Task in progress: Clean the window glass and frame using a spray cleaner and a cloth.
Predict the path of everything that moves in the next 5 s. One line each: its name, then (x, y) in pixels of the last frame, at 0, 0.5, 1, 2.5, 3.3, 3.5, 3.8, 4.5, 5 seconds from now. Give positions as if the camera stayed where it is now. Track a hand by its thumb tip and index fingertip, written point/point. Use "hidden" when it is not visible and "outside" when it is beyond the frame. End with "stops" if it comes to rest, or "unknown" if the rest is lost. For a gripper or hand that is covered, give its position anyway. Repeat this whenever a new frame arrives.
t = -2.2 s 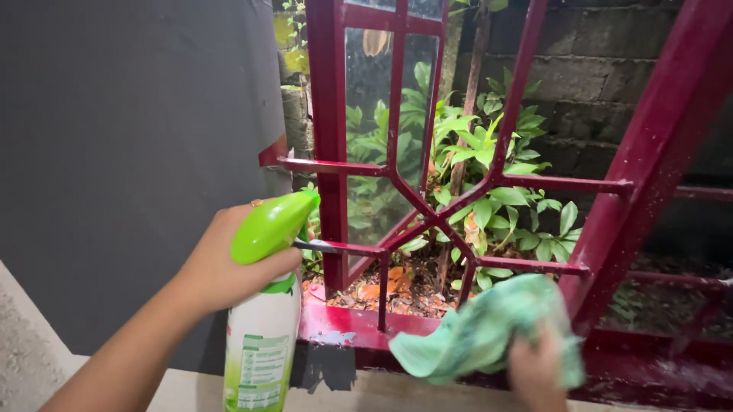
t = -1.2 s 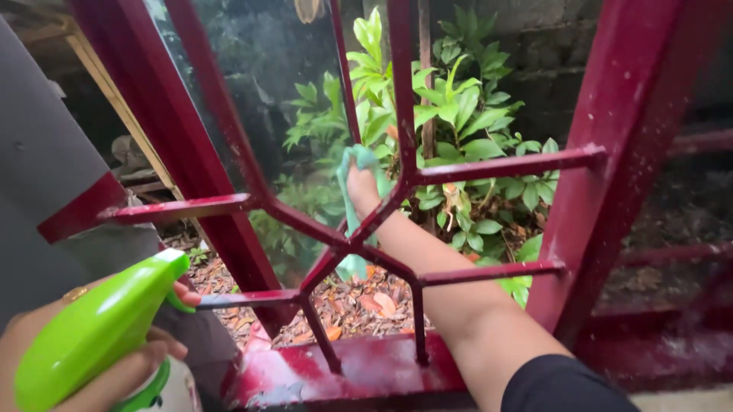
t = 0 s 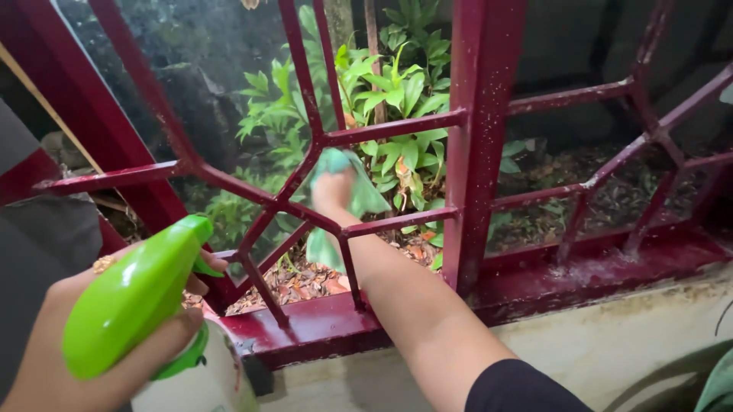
green and white spray bottle: (166, 338) (157, 331) (125, 317) (111, 352) (132, 316) (136, 309) (127, 306) (141, 299) (130, 309)
green cleaning cloth: (341, 200) (309, 225) (378, 151) (366, 187) (345, 203) (324, 171) (356, 102) (314, 228) (342, 195)
left hand: (189, 324)/(197, 249) (173, 317)/(178, 250) (159, 309)/(173, 245) (147, 320)/(153, 272) (160, 303)/(161, 255) (162, 300)/(167, 247) (161, 305)/(163, 241) (172, 295)/(171, 235) (160, 300)/(167, 250)
right hand: (328, 173)/(326, 170) (326, 171)/(316, 178) (344, 140)/(341, 153) (363, 128)/(349, 140) (341, 147)/(348, 142) (323, 109)/(321, 101) (293, 100)/(306, 66) (326, 162)/(315, 161) (302, 172)/(295, 180)

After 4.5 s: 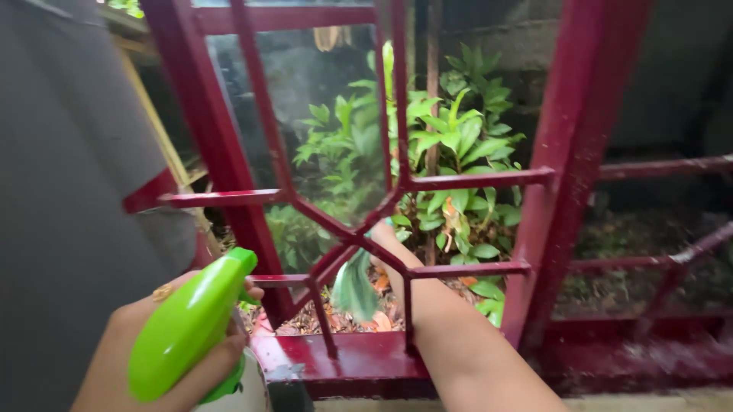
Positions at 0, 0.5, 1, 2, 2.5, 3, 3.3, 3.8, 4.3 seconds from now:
green and white spray bottle: (206, 349) (199, 361) (192, 373) (173, 374) (164, 339) (177, 335) (199, 382) outside outside
green cleaning cloth: (359, 277) (391, 248) (379, 275) (383, 218) (363, 191) (367, 230) (386, 314) (393, 387) (482, 313)
left hand: (234, 347)/(240, 285) (227, 355)/(239, 302) (237, 348)/(240, 304) (235, 291)/(240, 257) (217, 249)/(221, 212) (237, 265)/(239, 200) (261, 308)/(270, 245) (335, 397)/(333, 336) (296, 381)/(289, 307)
right hand: (377, 213)/(366, 211) (355, 221)/(346, 228) (393, 226)/(384, 227) (394, 56)/(387, 85) outside/(373, 53) (417, 73)/(383, 123) (423, 212)/(407, 235) (409, 301)/(396, 313) (451, 285)/(478, 246)

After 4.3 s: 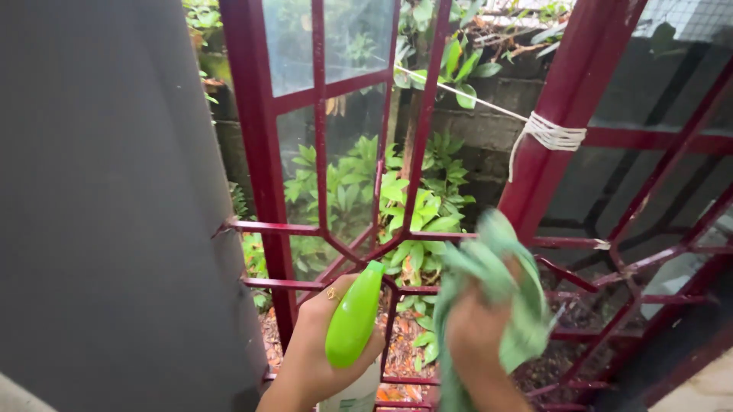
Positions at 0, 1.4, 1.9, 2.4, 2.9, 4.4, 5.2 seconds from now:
green and white spray bottle: (352, 353) (238, 249) (300, 257) (347, 225) (252, 127) (222, 151) (221, 147)
green cleaning cloth: (495, 300) (404, 200) (484, 163) (440, 145) (440, 120) (481, 18) (394, 16)
left hand: (380, 332)/(373, 282) (265, 171)/(276, 141) (332, 153)/(327, 140) (389, 129)/(385, 117) (289, 29)/(298, 18) (235, 35)/(253, 19) (240, 30)/(254, 23)
right hand: (476, 279)/(492, 255) (465, 82)/(429, 100) (490, 41)/outside (411, 40)/(436, 11) outside/(449, 5) outside outside

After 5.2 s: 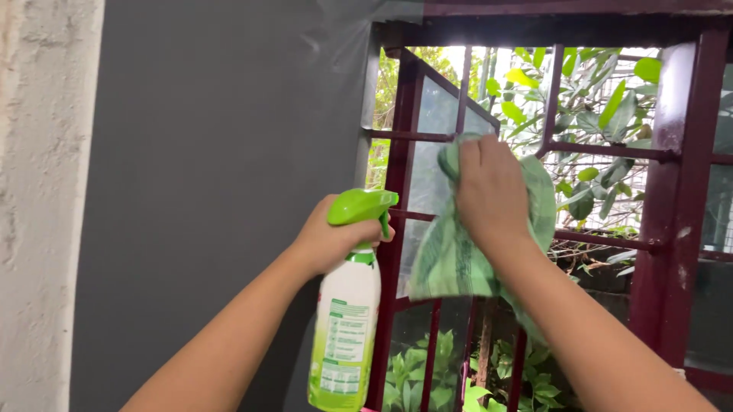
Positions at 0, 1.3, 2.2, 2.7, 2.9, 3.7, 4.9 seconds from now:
green and white spray bottle: (347, 301) (336, 310) (333, 312) (335, 313) (338, 321) (331, 322) (319, 319)
green cleaning cloth: (475, 229) (528, 282) (563, 312) (565, 312) (566, 316) (656, 310) (652, 402)
left hand: (378, 231)/(386, 228) (360, 233)/(373, 227) (362, 242)/(372, 235) (363, 243)/(371, 239) (367, 247)/(375, 246) (365, 254)/(366, 254) (356, 249)/(364, 247)
right hand: (467, 179)/(472, 153) (528, 273)/(518, 237) (513, 219)/(534, 220) (506, 201)/(525, 219) (545, 264)/(537, 232) (619, 271)/(618, 232) (603, 338)/(638, 334)

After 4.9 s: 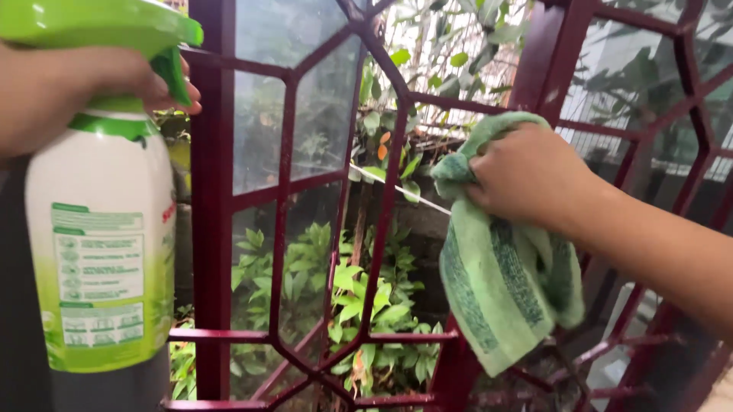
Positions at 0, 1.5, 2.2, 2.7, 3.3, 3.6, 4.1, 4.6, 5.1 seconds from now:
green and white spray bottle: (101, 195) (150, 243) (159, 234) (124, 230) (121, 265) (130, 244) (136, 239) (135, 245) (126, 264)
green cleaning cloth: (504, 252) (338, 211) (351, 263) (299, 197) (308, 199) (289, 292) (283, 339) (355, 336) (303, 315)
left hand: (156, 83)/(176, 83) (206, 154)/(216, 144) (201, 177)/(206, 166) (174, 175)/(180, 165) (176, 158)/(174, 128) (178, 130)/(176, 117) (188, 134)/(180, 123) (182, 143)/(183, 129) (171, 172)/(167, 145)
right hand: (474, 198)/(505, 191) (390, 91)/(363, 98) (370, 232)/(371, 223) (338, 70)/(322, 94) (352, 57)/(331, 76) (297, 234)/(329, 196) (212, 264)/(212, 258) (381, 302)/(372, 261) (320, 290)/(324, 262)

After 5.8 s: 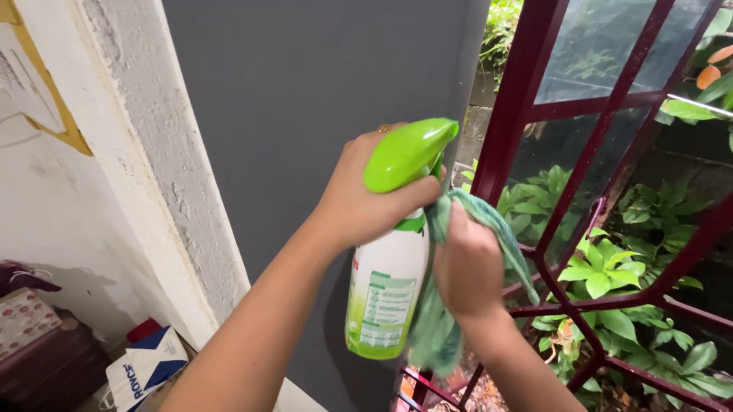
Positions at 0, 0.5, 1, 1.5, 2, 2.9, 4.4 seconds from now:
green and white spray bottle: (392, 250) (393, 286) (397, 308) (391, 321) (412, 322) (432, 360) outside
green cleaning cloth: (452, 280) (501, 329) (475, 301) (475, 311) (524, 398) (519, 378) outside
left hand: (433, 183)/(434, 161) (435, 223)/(434, 194) (436, 256)/(434, 224) (432, 273)/(430, 244) (442, 293)/(451, 262) (464, 323)/(474, 295) (457, 411)/(468, 367)
right hand: (447, 237)/(454, 200) (512, 328)/(533, 290) (457, 275)/(450, 268) (438, 267)/(437, 260) (562, 329)/(536, 311) (575, 340)/(549, 323) (628, 386)/(644, 364)

